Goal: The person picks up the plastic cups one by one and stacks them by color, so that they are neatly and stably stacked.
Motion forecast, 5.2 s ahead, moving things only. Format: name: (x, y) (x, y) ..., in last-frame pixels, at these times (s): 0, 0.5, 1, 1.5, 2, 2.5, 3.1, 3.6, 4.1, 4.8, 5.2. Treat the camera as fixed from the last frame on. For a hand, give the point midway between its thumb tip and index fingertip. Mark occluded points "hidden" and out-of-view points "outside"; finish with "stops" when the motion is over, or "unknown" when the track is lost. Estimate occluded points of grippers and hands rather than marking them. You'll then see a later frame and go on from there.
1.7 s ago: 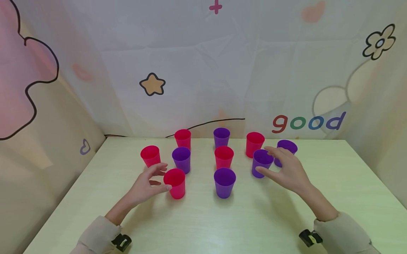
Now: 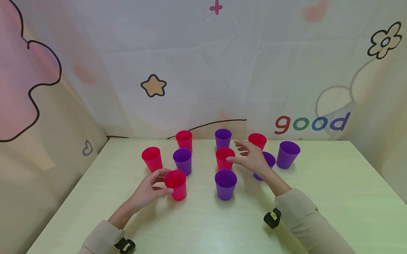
red plastic cup: (225, 159) (225, 159) (225, 159) (226, 159) (225, 157) (224, 152) (221, 149) (213, 150) (204, 152) (191, 156) (185, 160)
right hand: (231, 148) (227, 149) (226, 152) (225, 153) (224, 149) (225, 144) (221, 142) (214, 142) (206, 144) (193, 148) (187, 151)

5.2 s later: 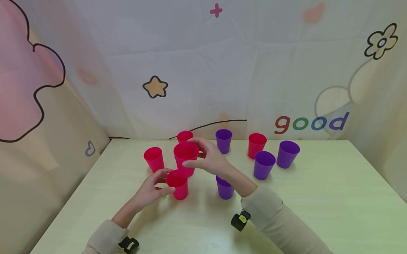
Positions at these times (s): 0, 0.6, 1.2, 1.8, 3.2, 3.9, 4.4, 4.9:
red plastic cup: (186, 159) (181, 164) (177, 169) (177, 175) (177, 180) stops
right hand: (189, 150) (184, 155) (181, 160) (180, 166) (181, 171) (187, 166) (197, 163) (209, 164)

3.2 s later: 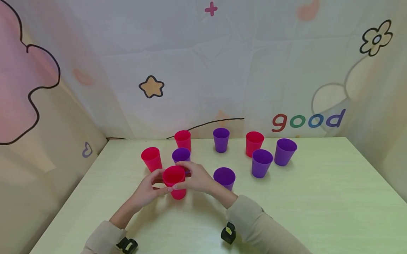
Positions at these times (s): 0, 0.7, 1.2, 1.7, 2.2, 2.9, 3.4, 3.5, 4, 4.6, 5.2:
right hand: (178, 171) (185, 165) (195, 163) (206, 163) (219, 162) (242, 154) (252, 140) (253, 139) (256, 132) (255, 128) (252, 131)

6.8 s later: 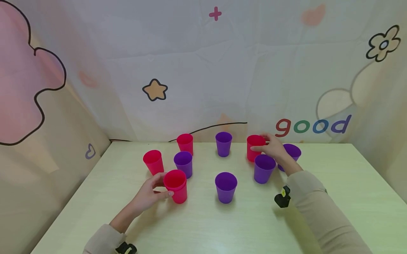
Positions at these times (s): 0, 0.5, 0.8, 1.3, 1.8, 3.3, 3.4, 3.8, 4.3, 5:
red plastic cup: (256, 147) (256, 144) (256, 141) (254, 138) (254, 138) (238, 143) (236, 143) (227, 145) (217, 146) (202, 151)
right hand: (255, 140) (256, 136) (255, 134) (253, 130) (254, 129) (238, 133) (236, 133) (228, 134) (218, 137) (204, 144)

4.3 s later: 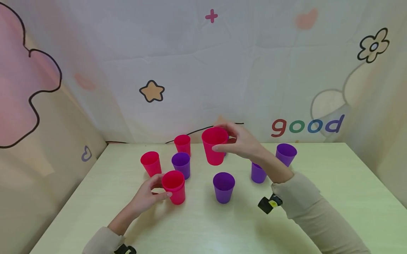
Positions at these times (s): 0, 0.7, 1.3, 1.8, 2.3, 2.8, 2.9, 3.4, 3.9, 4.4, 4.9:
red plastic cup: (215, 146) (200, 151) (188, 158) (181, 163) (177, 165) (174, 169) (174, 170) (174, 173) (173, 177) (173, 179) (173, 180)
right hand: (215, 137) (201, 144) (190, 150) (182, 155) (179, 156) (177, 161) (177, 162) (177, 166) (177, 169) (177, 172) (177, 174)

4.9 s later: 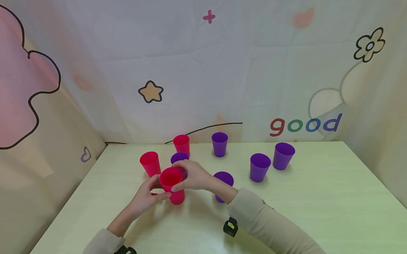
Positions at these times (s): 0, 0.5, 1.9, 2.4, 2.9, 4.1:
right hand: (177, 174) (176, 174) (181, 166) (181, 159) (170, 152) (157, 151)

